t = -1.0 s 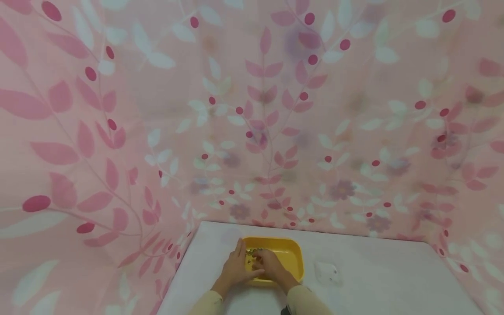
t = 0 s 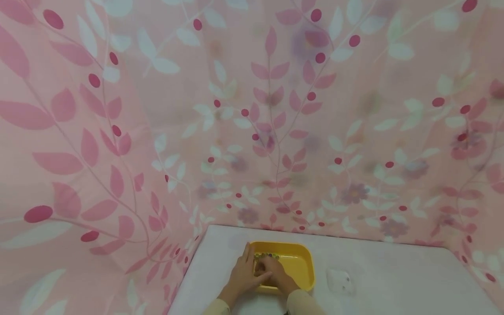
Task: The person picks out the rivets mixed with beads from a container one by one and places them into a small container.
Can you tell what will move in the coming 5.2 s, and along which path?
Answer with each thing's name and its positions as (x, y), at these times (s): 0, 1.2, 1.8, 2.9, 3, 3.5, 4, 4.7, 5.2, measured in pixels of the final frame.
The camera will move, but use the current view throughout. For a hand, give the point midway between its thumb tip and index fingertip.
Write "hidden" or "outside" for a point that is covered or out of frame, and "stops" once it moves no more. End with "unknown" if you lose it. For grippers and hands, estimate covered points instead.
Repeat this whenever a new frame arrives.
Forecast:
right hand: (254, 275) (259, 271) (265, 274) (275, 272) (277, 274) (282, 276) (282, 278) (281, 261) (287, 259)

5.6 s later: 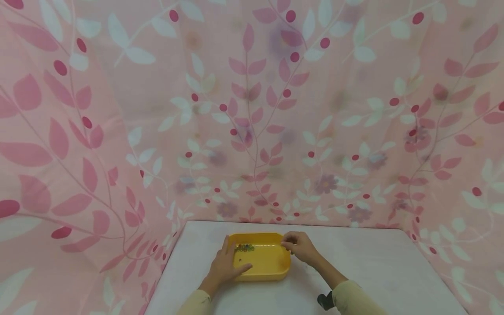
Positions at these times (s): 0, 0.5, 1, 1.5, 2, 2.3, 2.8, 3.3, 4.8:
small metal rivet: (282, 242) (296, 244) (311, 245) (318, 251) (317, 254) (317, 255) hidden hidden hidden
right hand: (280, 246) (295, 246) (309, 248) (317, 252) (317, 256) (317, 257) (312, 243) (295, 240) (266, 247)

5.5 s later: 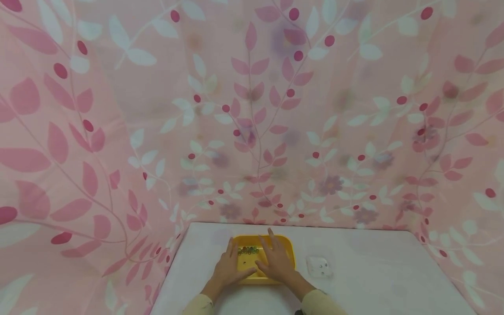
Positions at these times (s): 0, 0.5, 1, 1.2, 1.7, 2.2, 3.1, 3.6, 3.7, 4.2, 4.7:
right hand: (256, 251) (248, 254) (243, 262) (241, 263) (243, 271) (246, 270) (247, 270) (246, 269) (246, 269) (247, 270) (252, 261)

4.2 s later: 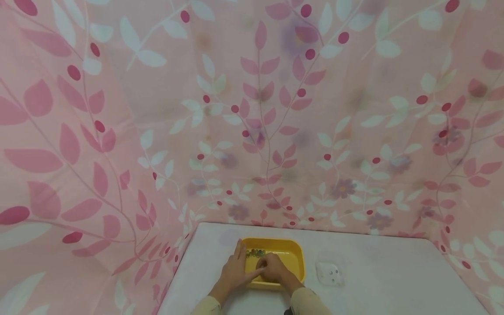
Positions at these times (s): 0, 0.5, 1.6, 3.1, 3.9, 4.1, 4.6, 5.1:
yellow plastic tray: (272, 263) (272, 263) (272, 263) (266, 267) (254, 266) (251, 265) (237, 267) (236, 268)
small metal rivet: hidden (261, 259) (300, 253) hidden hidden hidden hidden hidden
left hand: (251, 258) (253, 259) (252, 260) (244, 259) (231, 258) (226, 259) (212, 261) (210, 262)
right hand: (255, 273) (260, 264) (298, 256) (301, 266) (291, 261) (286, 259) (286, 274) (286, 275)

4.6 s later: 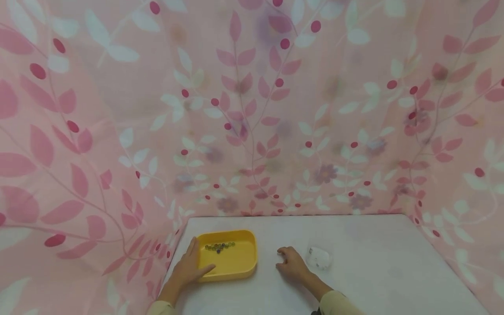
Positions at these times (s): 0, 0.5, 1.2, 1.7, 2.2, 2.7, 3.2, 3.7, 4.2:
small metal rivet: hidden hidden (291, 249) (289, 249) (288, 249) (284, 250) (281, 255) (309, 231) (320, 244)
left hand: (204, 254) (201, 255) (203, 255) (203, 254) (204, 254) (211, 252) (219, 252) (219, 251) (226, 250)
right hand: (276, 260) (276, 261) (254, 247) (280, 243) (284, 251) (282, 258) (280, 260) (308, 233) (320, 246)

